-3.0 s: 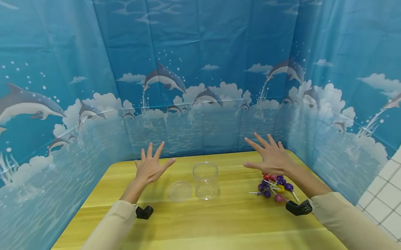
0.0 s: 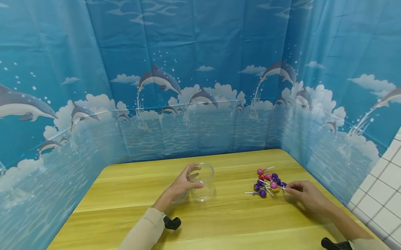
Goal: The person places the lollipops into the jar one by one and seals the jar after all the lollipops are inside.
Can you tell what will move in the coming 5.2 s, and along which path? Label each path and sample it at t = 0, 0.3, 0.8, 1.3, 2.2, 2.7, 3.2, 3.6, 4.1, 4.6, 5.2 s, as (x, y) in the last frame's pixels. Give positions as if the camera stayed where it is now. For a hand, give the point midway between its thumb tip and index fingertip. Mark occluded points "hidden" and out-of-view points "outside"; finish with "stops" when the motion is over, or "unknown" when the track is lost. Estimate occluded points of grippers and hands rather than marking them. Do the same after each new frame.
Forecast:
pink lollipop: (274, 185) (270, 180) (260, 168) (250, 165) (235, 165) (226, 164) (212, 164) (206, 164) (198, 171) (193, 179) (193, 185)
right hand: (291, 190) (287, 184) (277, 171) (267, 168) (253, 166) (242, 165) (230, 164) (222, 164) (213, 168) (203, 174) (199, 173)

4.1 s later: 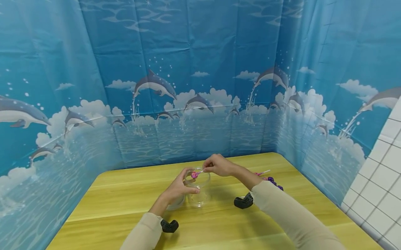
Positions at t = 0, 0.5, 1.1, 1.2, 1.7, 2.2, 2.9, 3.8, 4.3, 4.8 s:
pink lollipop: (195, 175) (190, 183) (190, 190) (190, 191) (190, 196) stops
right hand: (210, 172) (199, 178) (195, 177) (195, 176) (196, 172) (208, 170) (224, 170) (248, 177) (262, 183) (269, 191)

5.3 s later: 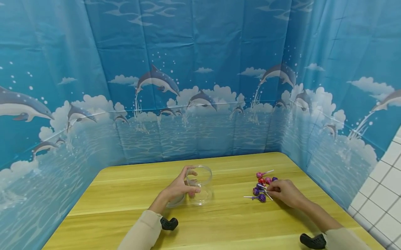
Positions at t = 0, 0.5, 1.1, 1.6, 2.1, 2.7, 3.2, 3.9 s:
purple lollipop: (256, 192) (258, 187) (251, 180) (241, 173) (221, 165) (199, 171) (193, 177) (192, 184)
right hand: (273, 193) (275, 188) (268, 179) (257, 172) (239, 164) (215, 167) (203, 173) (197, 175)

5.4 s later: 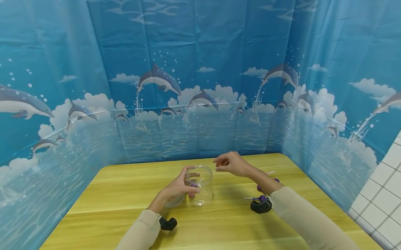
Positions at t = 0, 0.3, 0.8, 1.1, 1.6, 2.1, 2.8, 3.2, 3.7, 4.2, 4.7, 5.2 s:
purple lollipop: (263, 199) (263, 199) (263, 199) (263, 199) hidden hidden (251, 189) (243, 182) (237, 177) (232, 174) (224, 170) (212, 169)
right hand: (221, 166) (229, 168) (244, 176) (251, 186) (251, 198) (251, 196) (262, 182) (259, 176) (253, 170) (248, 167) (240, 164) (228, 162)

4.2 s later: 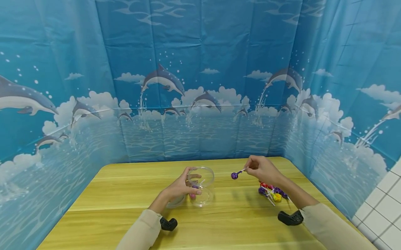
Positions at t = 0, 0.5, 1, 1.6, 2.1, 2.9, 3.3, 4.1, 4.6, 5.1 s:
purple lollipop: (234, 176) (227, 172) (214, 170) (198, 177) (195, 185) (195, 187) (195, 188) (202, 201) stops
right hand: (251, 170) (243, 166) (231, 164) (213, 168) (202, 177) (197, 181) (198, 178) (206, 172) (212, 172) (222, 170)

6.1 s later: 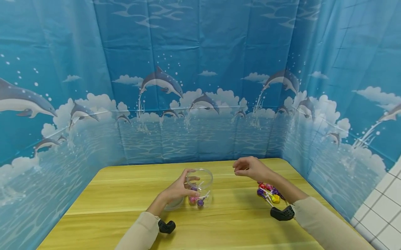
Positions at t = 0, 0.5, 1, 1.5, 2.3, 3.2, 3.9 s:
yellow lollipop: (276, 199) (276, 199) (276, 199) (276, 199) (274, 197) (260, 184) (251, 178)
right hand: (240, 170) (250, 173) (261, 179) (265, 184) (267, 189) (270, 176) (263, 170)

